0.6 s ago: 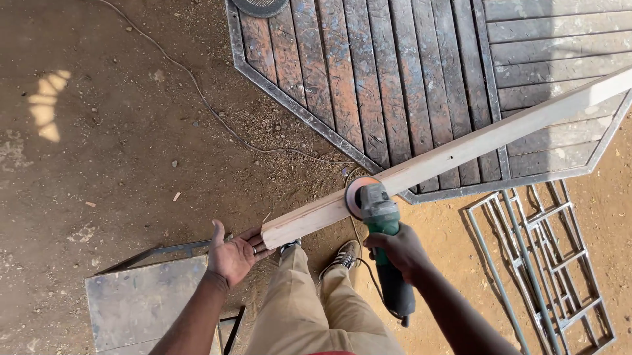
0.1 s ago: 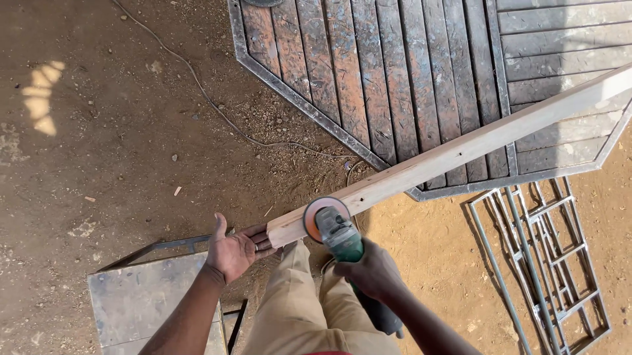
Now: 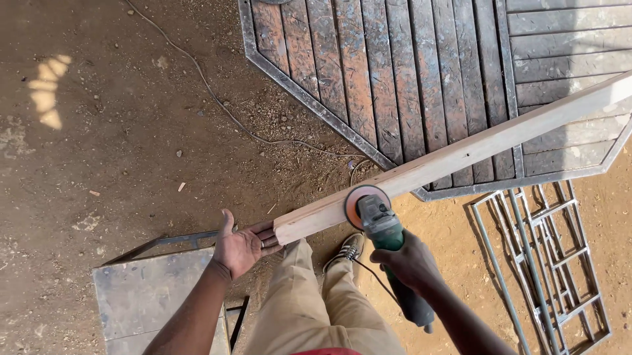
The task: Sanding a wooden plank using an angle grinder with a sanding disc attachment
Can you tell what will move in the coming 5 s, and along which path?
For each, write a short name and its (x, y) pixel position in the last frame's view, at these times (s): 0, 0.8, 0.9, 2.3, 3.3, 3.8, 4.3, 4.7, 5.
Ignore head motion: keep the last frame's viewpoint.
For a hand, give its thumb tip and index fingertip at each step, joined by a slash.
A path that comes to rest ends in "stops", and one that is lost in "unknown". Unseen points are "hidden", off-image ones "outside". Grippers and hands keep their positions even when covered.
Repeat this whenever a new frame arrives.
green angle grinder with sanding disc: (386, 235) (362, 240) (352, 238) (324, 264) (315, 268) (396, 232) (350, 226) (323, 239) (278, 256)
left hand: (223, 210)/(279, 222) (223, 202)/(278, 216) (223, 202)/(277, 217) (234, 189)/(272, 219) (235, 191)/(274, 217) (305, 254)/(296, 254) (348, 253)/(330, 234) (333, 256)/(315, 236) (305, 261)/(275, 242)
right hand: (372, 259)/(383, 252) (357, 269)/(368, 249) (350, 266)/(361, 245) (320, 291)/(333, 266) (316, 297)/(330, 274) (370, 245)/(381, 243) (321, 237)/(328, 226) (330, 284)/(345, 263) (458, 131)/(467, 134)

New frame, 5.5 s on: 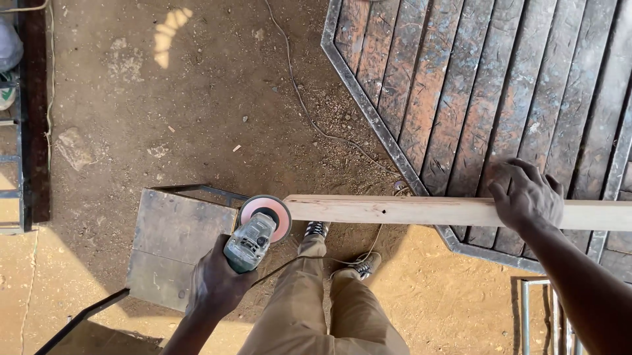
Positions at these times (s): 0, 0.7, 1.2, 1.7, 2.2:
green angle grinder with sanding disc: (245, 250) (284, 236) (317, 241) (292, 242) (314, 246)
left hand: (252, 272)/(237, 252) (284, 253)/(273, 235) (309, 262)/(304, 238) (285, 261)/(277, 241) (307, 272)/(300, 241)
right hand: (495, 186)/(502, 167) (494, 184)/(495, 178) stops

